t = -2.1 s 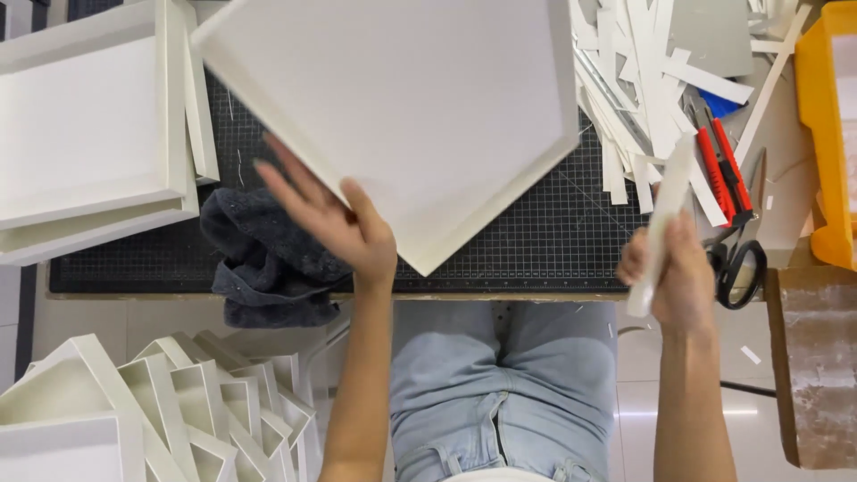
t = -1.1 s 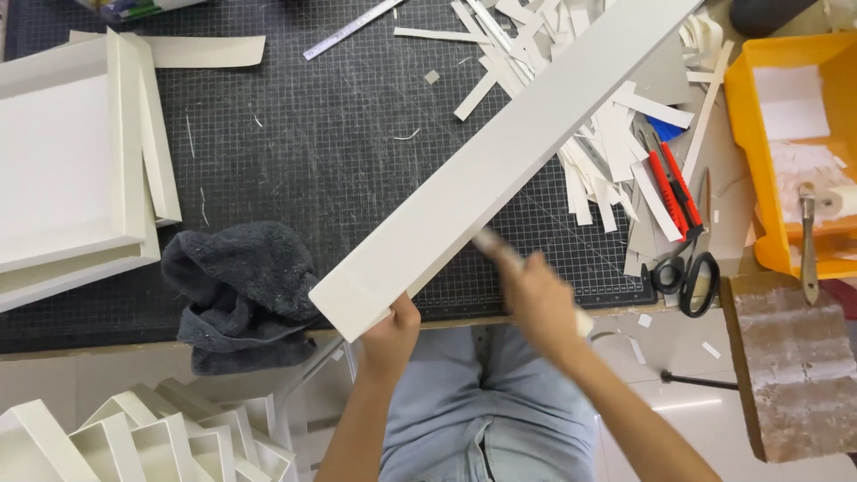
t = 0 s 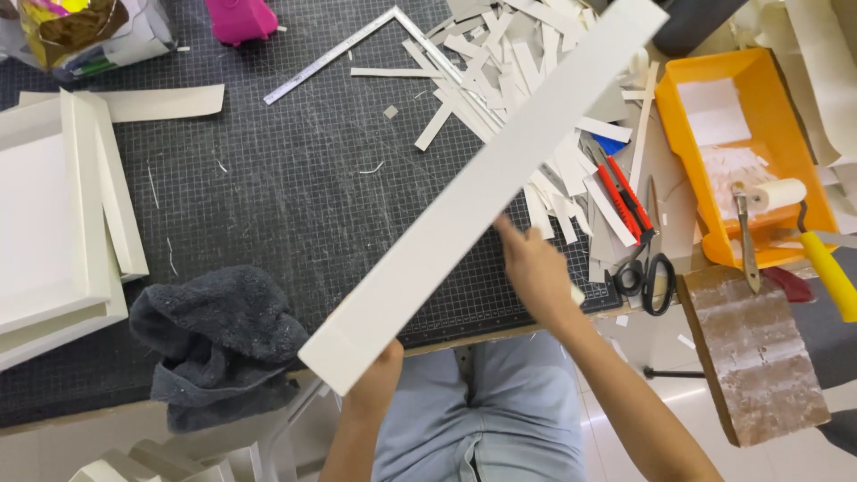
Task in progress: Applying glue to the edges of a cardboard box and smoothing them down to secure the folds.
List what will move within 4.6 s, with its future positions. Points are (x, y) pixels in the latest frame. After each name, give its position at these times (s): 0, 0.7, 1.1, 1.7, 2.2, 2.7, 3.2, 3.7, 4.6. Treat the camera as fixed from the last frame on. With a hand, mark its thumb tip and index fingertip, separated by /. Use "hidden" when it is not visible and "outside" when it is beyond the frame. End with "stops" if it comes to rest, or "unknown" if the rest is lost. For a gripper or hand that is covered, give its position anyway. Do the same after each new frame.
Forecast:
white cardboard box tray: (485, 191) (457, 217) (458, 205) (476, 205) (445, 213) (411, 226) (373, 259) (381, 256) (377, 243)
white bone folder: (538, 257) (544, 238) (545, 237) (507, 315) (505, 298) (459, 348) (449, 356) (451, 360) (534, 258)
left hand: (347, 339)/(365, 332) (343, 346)/(366, 352) (338, 343)/(363, 357) (361, 316)/(358, 290) (345, 331)/(353, 304) (364, 289)/(336, 281) (355, 310)/(296, 322) (359, 314)/(301, 325) (361, 316)/(291, 325)
right hand: (505, 241)/(493, 221) (513, 220)/(508, 204) (517, 216)/(508, 197) (475, 305)/(459, 280) (479, 289)/(468, 273) (436, 355)/(421, 338) (426, 355)/(420, 342) (427, 357)/(427, 352) (518, 244)/(514, 215)

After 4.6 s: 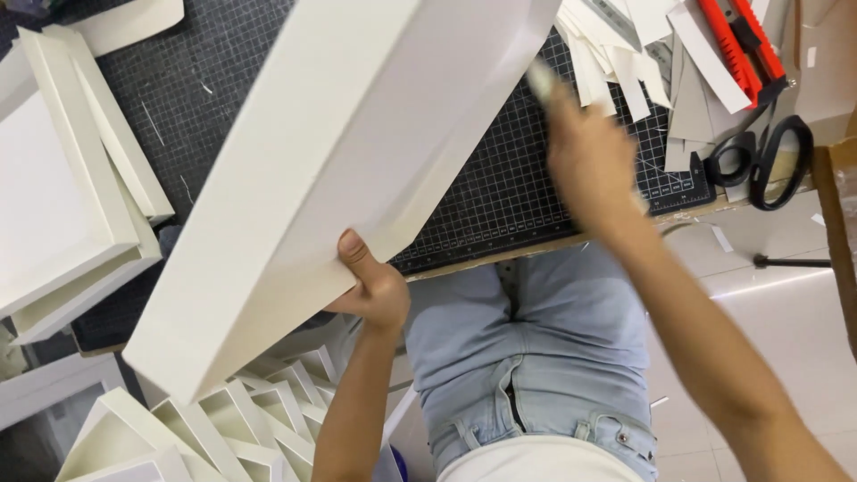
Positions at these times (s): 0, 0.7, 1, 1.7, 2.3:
white cardboard box tray: (355, 147) (285, 78) (287, 79) (289, 69) (349, 151)
white bone folder: (587, 137) (529, 221) (534, 207) (482, 290) (579, 145)
left hand: (348, 238)/(271, 255) (275, 163)/(226, 153) (271, 163)/(225, 152) (264, 155)/(212, 144) (354, 233)/(290, 235)
right hand: (562, 120)/(557, 78) (505, 211)/(495, 179) (509, 195)/(496, 172) (468, 287)/(440, 249) (563, 110)/(546, 86)

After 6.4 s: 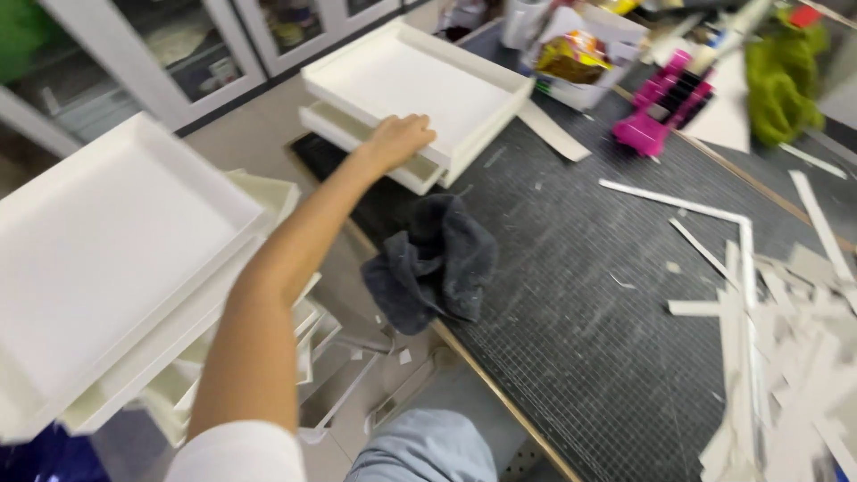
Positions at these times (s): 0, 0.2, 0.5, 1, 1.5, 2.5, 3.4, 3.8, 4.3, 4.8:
white cardboard box tray: (415, 88) (511, 114) (666, 297) (661, 305) (656, 308) (656, 308) (599, 305) stops
wooden-handled glue brush: hidden hidden outside outside outside outside (635, 481) outside outside outside
left hand: (419, 142)/(428, 141) (472, 176)/(480, 169) (547, 325)/(547, 331) (620, 399)/(644, 393) (616, 411)/(706, 424) outside (544, 436)/(548, 372) stops

